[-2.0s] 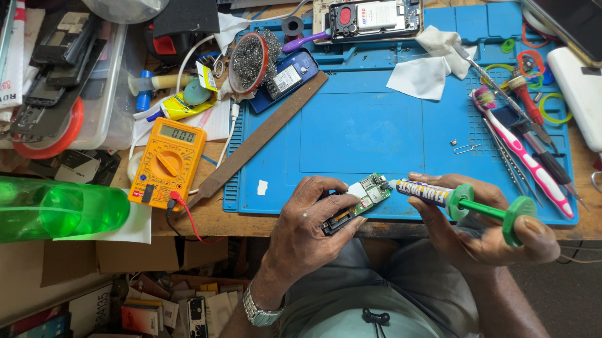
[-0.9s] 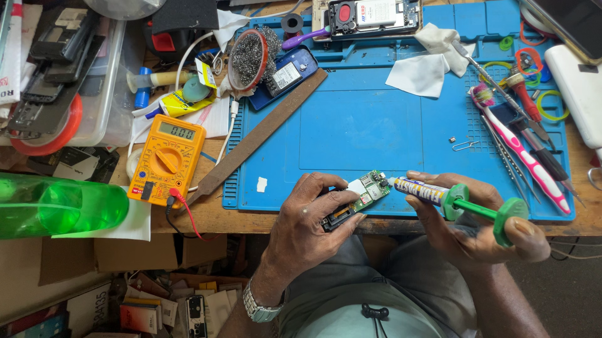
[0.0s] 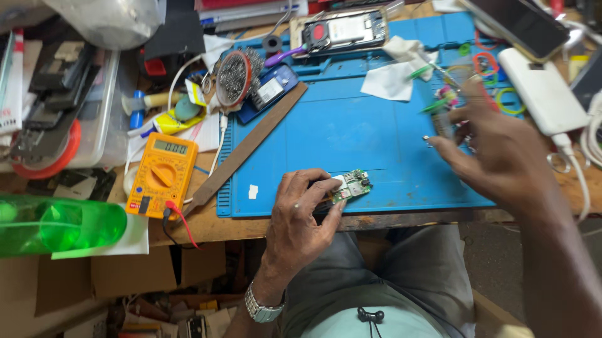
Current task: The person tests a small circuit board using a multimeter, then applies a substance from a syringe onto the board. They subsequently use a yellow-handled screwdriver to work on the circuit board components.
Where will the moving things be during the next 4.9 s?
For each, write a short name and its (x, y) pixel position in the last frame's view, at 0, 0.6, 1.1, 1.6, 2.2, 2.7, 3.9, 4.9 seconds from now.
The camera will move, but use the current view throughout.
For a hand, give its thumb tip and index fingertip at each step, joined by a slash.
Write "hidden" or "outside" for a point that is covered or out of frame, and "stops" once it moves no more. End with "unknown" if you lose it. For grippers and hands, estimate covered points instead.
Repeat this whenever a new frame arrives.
flux syringe with green plunger: (442, 117) (440, 140) stops
small spool of red jumper wire: hidden hidden hidden hidden hidden hidden (238, 20) (351, 244)
left hand: (342, 204)/(338, 183) (340, 242)/(328, 229) (241, 134)/(233, 120) outside (130, 95)/(129, 87) (188, 89)/(183, 83) (255, 32)/(247, 20) (345, 282)/(356, 237)
right hand: (439, 148)/(453, 104) (452, 184)/(463, 173) (460, 186)/(472, 178) (466, 179)/(476, 171) (454, 163)/(457, 156) (450, 183)/(458, 178) (453, 194)/(464, 187) (375, 249)/(364, 233)

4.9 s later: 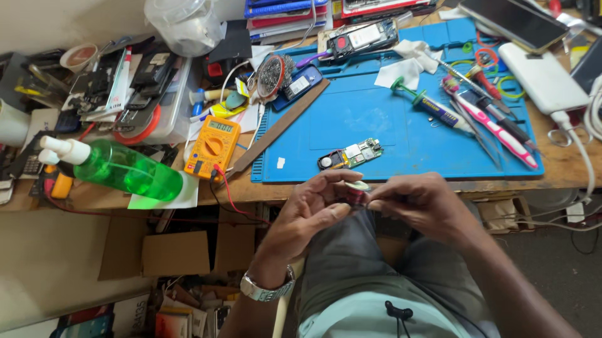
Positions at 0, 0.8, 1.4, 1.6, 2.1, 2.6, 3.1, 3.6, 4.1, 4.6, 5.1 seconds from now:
small spool of red jumper wire: (356, 192) (320, 169) (344, 232) (345, 229) (345, 222) (346, 216) (348, 212) hidden hidden hidden hidden
left hand: (345, 207)/(356, 175) (309, 175)/(319, 153) (377, 239)/(371, 210) (373, 228)/(372, 221) (385, 212)/(386, 193) (381, 215)/(378, 190) (380, 203)/(380, 202) (379, 199)/(381, 202) (384, 202)/(386, 204) (384, 206)/(384, 205) (403, 210)/(405, 208)
right hand: (380, 209)/(370, 194) (370, 213)/(362, 214) (388, 233)/(385, 224) (396, 234)/(393, 222) (400, 215)/(398, 207) (403, 212)/(401, 207) (427, 197)/(418, 194) (413, 211)/(406, 198) (411, 210)/(403, 209) (430, 202)/(424, 206) (426, 203)/(421, 206)

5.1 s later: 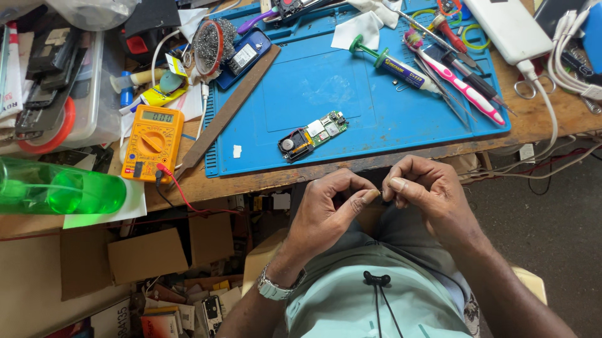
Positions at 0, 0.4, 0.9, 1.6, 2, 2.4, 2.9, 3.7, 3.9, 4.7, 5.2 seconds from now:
small spool of red jumper wire: hidden hidden (345, 215) (346, 216) (345, 215) hidden hidden hidden hidden (328, 187) (339, 173)
left hand: (373, 196)/(375, 192) (371, 192)/(371, 194) (358, 189)/(364, 190) (358, 188)/(364, 188) (357, 187)/(361, 186) (369, 197)/(372, 188) (360, 194)/(361, 196) (353, 194)/(354, 197) (354, 194)/(355, 196) (347, 169)/(343, 170) (360, 149)/(351, 151)
right hand: (396, 182)/(392, 185) (392, 189)/(383, 181) (385, 186)/(380, 190) (386, 185)/(381, 188) (384, 187)/(380, 188) (381, 189)/(380, 189) (389, 188)/(389, 177) (390, 184)/(394, 181) (384, 194)/(385, 176) (457, 161)/(454, 152) (578, 180)/(583, 182)

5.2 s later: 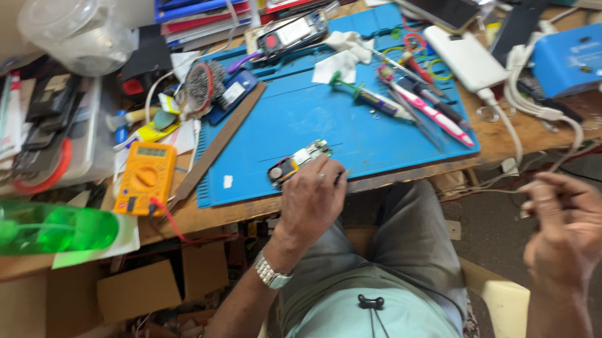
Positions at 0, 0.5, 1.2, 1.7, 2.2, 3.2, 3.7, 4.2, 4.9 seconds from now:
small spool of red jumper wire: (325, 198) (334, 186) (328, 186) (306, 181) hidden hidden hidden hidden hidden
slim yellow-handled soldering iron: hidden outside outside outside (594, 168) (426, 176) (423, 178) stops
left hand: (343, 174)/(335, 176) (348, 177)/(341, 177) (344, 177)/(338, 178) (323, 173)/(319, 170) (328, 172)/(321, 174) (335, 178)/(331, 178) (334, 180)/(331, 180) (333, 180)/(331, 180) (331, 188)/(351, 166)
right hand: (537, 191)/(542, 193) outside outside outside (596, 199)/(598, 186) (396, 175)/(400, 161) (393, 177)/(396, 164) stops

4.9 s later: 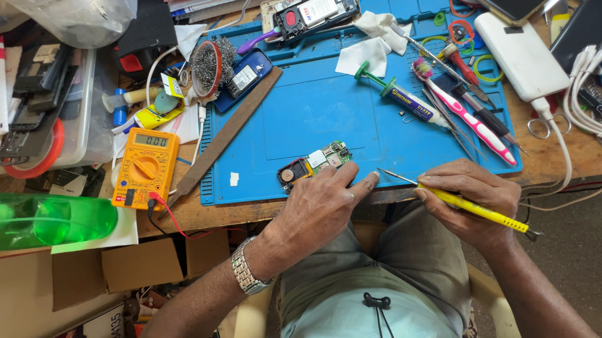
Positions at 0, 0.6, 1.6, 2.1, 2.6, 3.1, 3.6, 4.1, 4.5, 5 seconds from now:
small phone circuit board: (314, 162) (314, 162) (314, 162) (314, 162) (310, 166) (315, 168) (325, 176) (329, 186) (322, 182) (288, 171)
slim yellow-handled soldering iron: (457, 201) (458, 199) (475, 190) (473, 186) (495, 179) (337, 221) (378, 218) (449, 133) outside outside
left hand: (349, 196)/(374, 174) (350, 197)/(374, 174) (348, 196)/(366, 170) (301, 91)/(294, 77) (296, 202)/(285, 166) (301, 199)/(290, 171) (309, 205)/(310, 193) (315, 207)/(320, 196) (312, 202)/(321, 190) (294, 184)/(297, 174)
right hand: (420, 188)/(426, 179) (421, 187)/(427, 177) (435, 176)/(443, 173) (437, 173)/(443, 170) (462, 163)/(466, 159) (322, 215)/(305, 189) (341, 210)/(339, 190) (427, 122)/(430, 89) outside outside

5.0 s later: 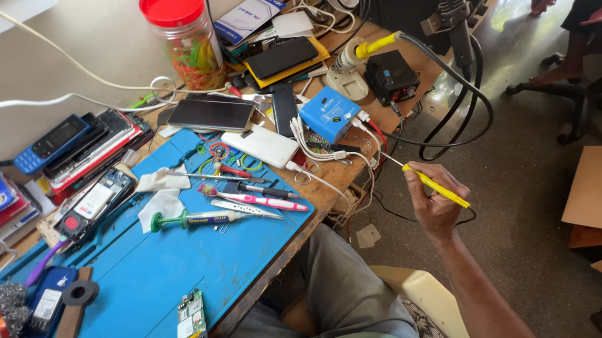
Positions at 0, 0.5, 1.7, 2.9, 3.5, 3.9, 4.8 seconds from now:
slim yellow-handled soldering iron: (428, 182) (385, 173) (372, 181) (381, 163) (365, 180) (335, 178) (366, 164)
bundle of white charging cables: (312, 148) (312, 148) (315, 149) (310, 153) (315, 155) (307, 151) (303, 134)
left hand: (203, 333)/(199, 320) (195, 319)/(194, 307) unknown
right hand: (409, 169)/(411, 163) (371, 167)/(370, 152) (365, 175)/(359, 160) (367, 166)/(364, 149) (347, 180)/(343, 159) (321, 184)/(315, 158) (356, 167)/(349, 149)

